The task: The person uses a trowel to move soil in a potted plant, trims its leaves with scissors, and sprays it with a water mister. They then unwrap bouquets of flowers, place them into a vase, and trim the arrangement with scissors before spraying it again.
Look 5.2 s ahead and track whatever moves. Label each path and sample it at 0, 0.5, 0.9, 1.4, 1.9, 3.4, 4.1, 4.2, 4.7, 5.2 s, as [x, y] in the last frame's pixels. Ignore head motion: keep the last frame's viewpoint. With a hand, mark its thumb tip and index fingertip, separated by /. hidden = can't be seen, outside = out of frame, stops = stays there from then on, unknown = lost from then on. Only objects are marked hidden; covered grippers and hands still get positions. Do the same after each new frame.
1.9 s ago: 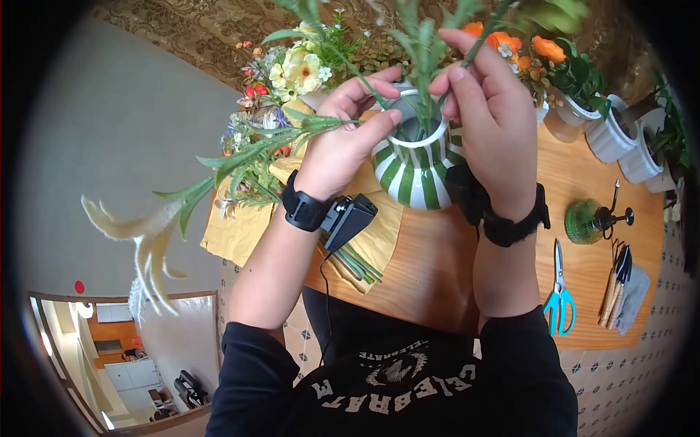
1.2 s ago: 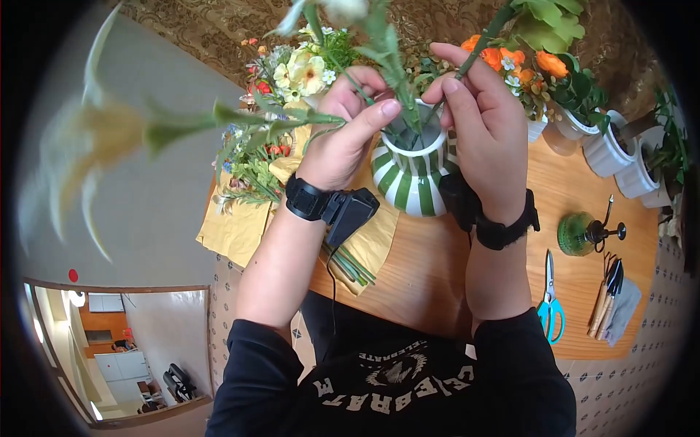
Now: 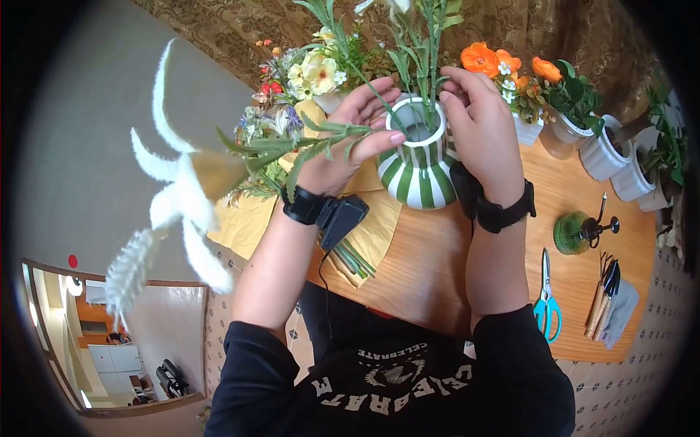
white lily stem: [355, 104] [355, 85] [329, 76] stops
green leafy flower stem: [440, 33] [436, 34] [388, 27] [294, 30] stops
white daisy stem: hidden hidden [272, 166] [272, 166] [276, 175] [257, 94] hidden hidden hidden outside
left hand: [401, 133]/[391, 85] [371, 127]/[367, 102] [308, 251]/[300, 233] [338, 280]/[321, 248] stops
right hand: [447, 95]/[447, 77] [447, 97]/[450, 76] [461, 101]/[462, 86] [330, 238]/[328, 236] [315, 232]/[323, 224] [292, 217]/[290, 208] [600, 38]/[566, 39] [545, 3]/[518, 20] outside [419, 49]/[425, 64]

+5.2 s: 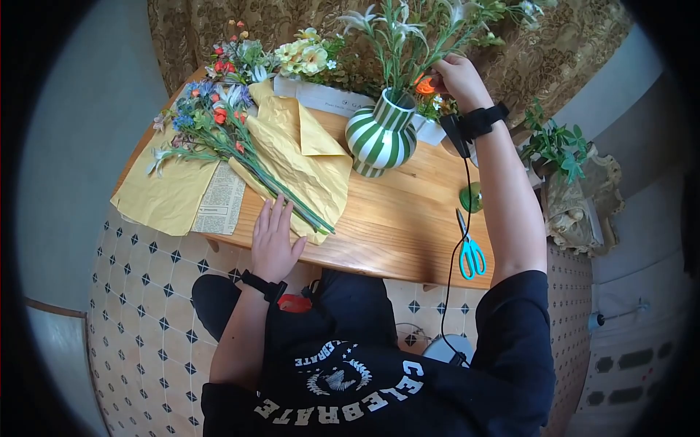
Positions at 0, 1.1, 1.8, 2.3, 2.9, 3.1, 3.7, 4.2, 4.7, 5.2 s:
white daisy stem: [481, 27] [463, 21] [455, 39] [462, 33] stops
blue flower leafy stem: [217, 135] [217, 135] [217, 135] [217, 135] [216, 145] [225, 134] [502, 50] [572, 134] [556, 38] [487, 24]
right hand: [434, 60]/[429, 68] [435, 53]/[427, 60] [410, 85]/[413, 94] [414, 118]/[421, 123] [286, 193]/[292, 188] [279, 168]/[285, 166] [393, 122]/[388, 113] [513, 131]/[501, 124] [477, 80]/[470, 69] [463, 45]/[456, 50]

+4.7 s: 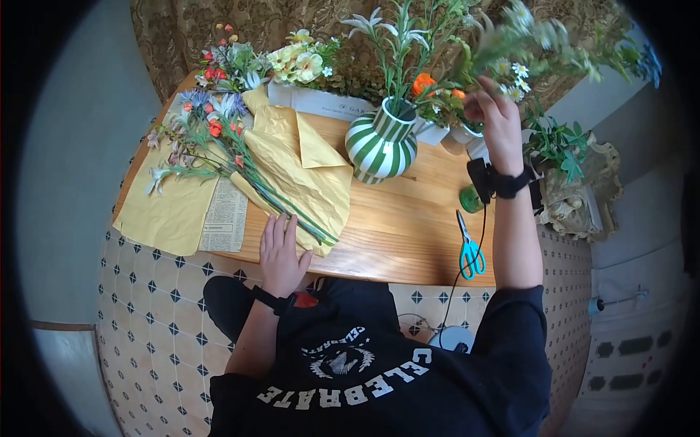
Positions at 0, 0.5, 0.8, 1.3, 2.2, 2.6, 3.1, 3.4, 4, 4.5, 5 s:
blue flower leafy stem: [569, 60] [494, 37] [486, 27] [493, 22] [496, 31] [526, 50] stops
orange-red flower branch: [226, 144] [226, 144] [226, 144] [226, 144] [226, 144] [226, 144] [227, 149] [225, 138] outside [519, 19] [513, 36]
right hand: [481, 94]/[474, 80] [467, 56]/[460, 60] [452, 49]/[446, 54] [447, 57]/[442, 62] [417, 100]/[416, 110] [408, 159]/[411, 165] [287, 211]/[294, 205] [282, 172]/[281, 170] [419, 53]/[407, 58] [436, 82]/[435, 88] [427, 77]/[432, 94]

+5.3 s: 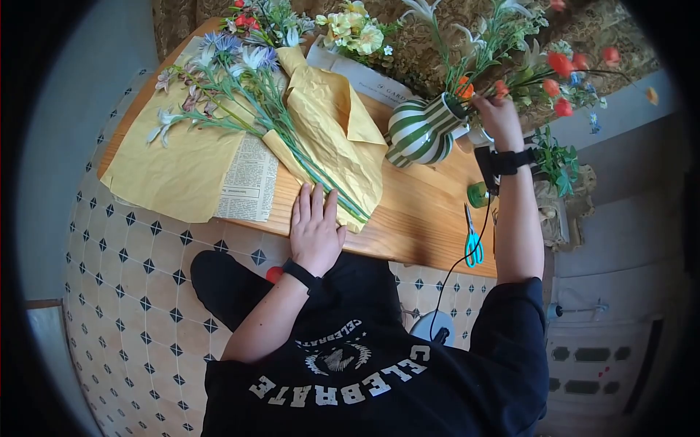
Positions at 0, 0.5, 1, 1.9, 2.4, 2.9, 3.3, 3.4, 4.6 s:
orange-red flower branch: [552, 79] [535, 110] [545, 128] stops
white lily stem: [260, 111] [260, 111] [260, 111] [300, 42] [287, 128] outside outside outside [442, 27]
right hand: [476, 96]/[476, 107] [461, 110]/[462, 123] [442, 147]/[445, 148] [382, 144]/[382, 136] [404, 178]/[405, 170] [470, 154]/[466, 150] [451, 157]/[446, 155] [451, 159]/[447, 157] [454, 162]/[450, 159]

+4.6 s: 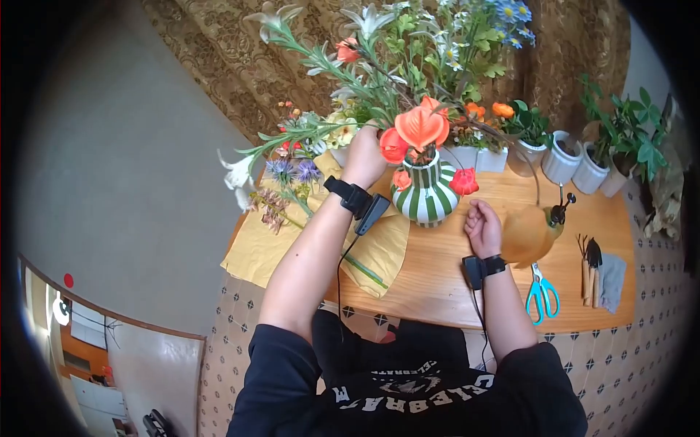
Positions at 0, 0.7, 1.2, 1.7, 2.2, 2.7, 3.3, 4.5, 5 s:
white lily stem: [323, 115] [331, 106] [331, 103] [334, 154] stops
purple spiky flower stem: [297, 194] [297, 194] [297, 194] [297, 194] [297, 194] [309, 207] [306, 212] [255, 248] [208, 116]
left hand: [397, 143]/[386, 135] [404, 147]/[397, 140] [395, 143]/[397, 143] [362, 209]/[362, 205] [331, 264]/[328, 262] [340, 244]/[328, 248] [310, 239]/[317, 240] [304, 254]/[304, 249] [275, 157]/[281, 145]
right hand: [482, 203]/[473, 202] [478, 204]/[469, 203] [475, 205]/[468, 204] [475, 205]/[465, 204] [471, 206]/[461, 206] stops

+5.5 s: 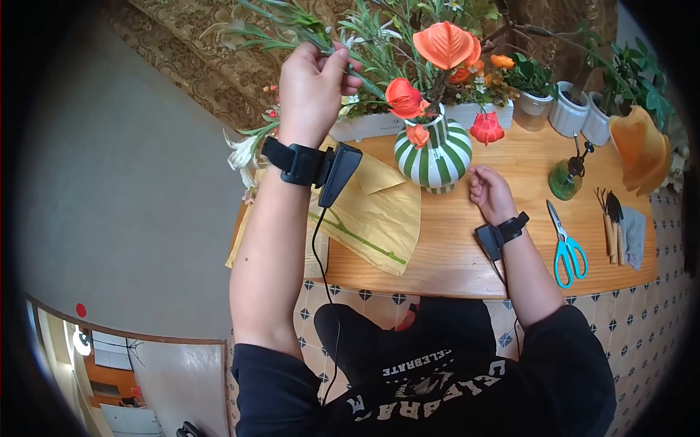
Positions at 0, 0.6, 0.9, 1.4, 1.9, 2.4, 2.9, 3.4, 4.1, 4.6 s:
purple spiky flower stem: [301, 27] [293, 15] [299, 38] [299, 31] [316, 46] [366, 61] stops
dusty pink orchid stem: [334, 224] [334, 224] [334, 224] [334, 224] [334, 224] [302, 219] [300, 222] [256, 214] [194, 161] [252, 12]
left hand: [344, 50]/[344, 55] [353, 41]/[341, 36] [354, 38]/[342, 28] [355, 35]/[362, 39] [375, 73]/[374, 78] [349, 230]/[342, 229] [332, 233]/[322, 233] [270, 212]/[267, 210] [221, 166]/[220, 153] [298, 37]/[283, 26]

